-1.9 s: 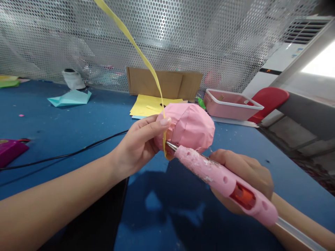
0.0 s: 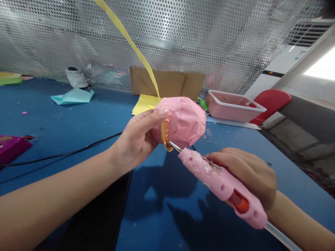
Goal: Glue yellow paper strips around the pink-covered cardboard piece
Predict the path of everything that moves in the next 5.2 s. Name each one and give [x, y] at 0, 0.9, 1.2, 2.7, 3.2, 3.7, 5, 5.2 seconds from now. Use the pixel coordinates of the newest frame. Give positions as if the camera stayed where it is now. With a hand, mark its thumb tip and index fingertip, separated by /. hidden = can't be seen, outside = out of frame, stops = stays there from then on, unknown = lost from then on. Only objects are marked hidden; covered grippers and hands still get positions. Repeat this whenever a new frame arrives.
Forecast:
pink paper-covered cardboard piece: [180, 122] [180, 118] [185, 122] [161, 110] [189, 84] [185, 119] [218, 135] [218, 148]
long yellow paper strip: [146, 64] [144, 90] [147, 90] [119, 82] outside [255, 52] [220, 122] [171, 130]
pink hot glue gun: [220, 183] [217, 188] [212, 187] [246, 157] stops
left hand: [172, 110]/[178, 117] [151, 97]/[166, 98] [158, 102]/[173, 104] [143, 88]/[157, 89] [221, 97]/[203, 120] [189, 149]/[204, 145] [203, 125]/[215, 114] [210, 143]/[215, 140]
right hand: [217, 177]/[207, 164] [214, 181]/[206, 172] [212, 180]/[207, 176] [244, 145]/[222, 140] [202, 88]/[204, 105] [194, 138]/[201, 150] [188, 112]/[200, 117] [191, 126]/[199, 133]

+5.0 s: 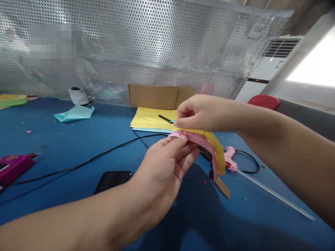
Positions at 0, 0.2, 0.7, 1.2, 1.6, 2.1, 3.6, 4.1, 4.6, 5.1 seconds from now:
pink paper-covered cardboard piece: [202, 144] [203, 155] [205, 167] [207, 169] [187, 156] [182, 152] [180, 154] [180, 155] stops
long yellow paper strip: [202, 133] [164, 142] [172, 143] [170, 139] [138, 146] [123, 147] [122, 150] [119, 154] [114, 152] [119, 153]
left hand: [189, 136]/[194, 129] [196, 151]/[198, 149] [177, 170]/[172, 156] [206, 180]/[212, 156] [190, 177]/[190, 141] [180, 159]/[180, 140] [181, 163]/[180, 144] [181, 165]/[179, 146] [181, 163]/[177, 145] [176, 177]/[170, 159]
right hand: [178, 125]/[187, 130] [182, 137]/[188, 143] [196, 149]/[203, 155] [200, 151]/[204, 156] [188, 140]/[187, 145] [201, 145]/[198, 146] [199, 151]/[200, 154] [189, 144]/[189, 148] [184, 148]/[187, 152] [184, 146]/[185, 151]

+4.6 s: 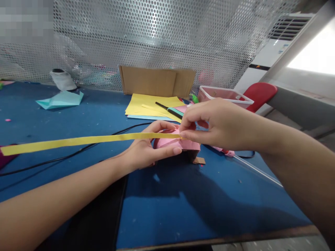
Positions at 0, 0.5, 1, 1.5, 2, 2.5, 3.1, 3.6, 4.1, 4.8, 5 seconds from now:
pink paper-covered cardboard piece: [178, 143] [177, 144] [182, 147] [182, 147] [181, 145] [182, 145] [184, 145] [184, 147] [184, 149] [176, 144] [172, 128]
long yellow paper strip: [102, 139] [107, 140] [88, 153] [99, 151] [98, 149] [100, 157] [104, 154] [104, 155] [101, 157] [97, 164] [103, 128]
left hand: [180, 149]/[175, 131] [174, 165]/[167, 146] [178, 148]/[173, 137] [175, 151]/[175, 142] [169, 142]/[172, 140] [171, 139]/[170, 144] [175, 139]/[171, 143] [174, 138]/[171, 145] [171, 137]/[173, 141] [188, 148]/[191, 146] [190, 133]/[196, 131]
right hand: [184, 133]/[187, 137] [183, 131]/[184, 137] [184, 137]/[186, 140] [185, 138]/[185, 140] [182, 132]/[180, 136] [183, 134]/[181, 138] [182, 135]/[182, 138] [182, 137]/[181, 140] [182, 139]/[180, 144] [182, 135]/[184, 140] [190, 122]/[194, 128]

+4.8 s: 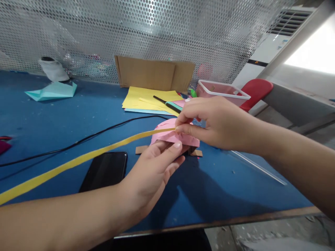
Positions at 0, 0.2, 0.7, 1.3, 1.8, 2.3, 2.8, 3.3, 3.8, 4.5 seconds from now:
pink paper-covered cardboard piece: [174, 135] [170, 119] [164, 85] [165, 115] [169, 114] [172, 117] stops
long yellow paper strip: [94, 153] [100, 117] [186, 1] [224, 36] [233, 71] [218, 85] [207, 93] [212, 89] [208, 96] [209, 92]
left hand: [185, 138]/[188, 137] [188, 123]/[194, 122] [179, 125]/[184, 109] [171, 140]/[172, 134] [169, 141]/[165, 141] [171, 144]/[165, 142] [173, 148]/[164, 145] [173, 144]/[164, 143] stops
right hand: [180, 126]/[182, 132] [188, 113]/[192, 119] [178, 113]/[180, 118] [172, 137]/[175, 141] [171, 137]/[170, 143] [176, 130]/[180, 142] [176, 130]/[178, 143] [177, 129]/[180, 141] [177, 129]/[178, 137] [224, 133]/[211, 130]

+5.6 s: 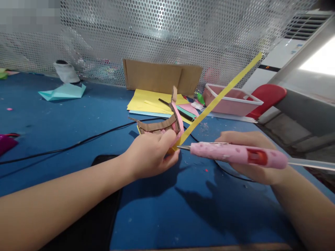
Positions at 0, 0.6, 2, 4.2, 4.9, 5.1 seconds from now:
pink paper-covered cardboard piece: [174, 125] [174, 126] [174, 125] [169, 113] [179, 125] [182, 132]
long yellow paper strip: [219, 98] [220, 104] [218, 98] [199, 51] [227, 44] [225, 65]
pink hot glue gun: [237, 154] [220, 164] [226, 163] [246, 131] stops
left hand: [175, 149]/[169, 147] [174, 152]/[171, 147] [175, 149]/[173, 146] [173, 129]/[162, 130] [182, 156]/[167, 157] [185, 164]/[171, 162]
right hand: [225, 153]/[213, 153] [218, 164]/[220, 161] [224, 159]/[225, 159] [221, 124]/[211, 119] [203, 141]/[186, 148] [209, 147]/[186, 153]

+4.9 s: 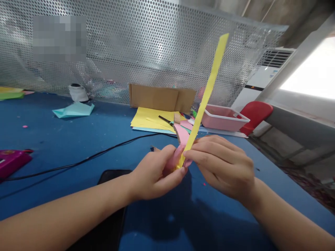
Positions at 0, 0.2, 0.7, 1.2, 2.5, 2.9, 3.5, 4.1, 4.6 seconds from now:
pink paper-covered cardboard piece: [179, 145] [181, 150] [181, 152] [180, 151] [171, 135] [167, 134] [179, 142] [181, 143] [185, 146]
long yellow paper strip: [206, 98] [206, 107] [205, 114] [205, 110] [176, 94] [167, 94] [174, 105] [175, 104] [187, 104]
pink hot glue gun: [223, 150] [223, 150] [223, 150] [223, 150] [210, 158] [211, 164] [214, 185] [214, 185] [228, 186]
left hand: [182, 168]/[171, 169] [184, 175]/[173, 174] [186, 172]/[185, 161] [187, 171]/[181, 164] [163, 133]/[161, 135] [159, 127]/[158, 130] [170, 139]/[169, 140] [172, 140]/[170, 143] [178, 147]/[174, 148]
right hand: [196, 157]/[184, 162] [201, 161]/[185, 165] [198, 160]/[187, 163] [195, 164]/[185, 166] [220, 155]/[207, 148] unknown

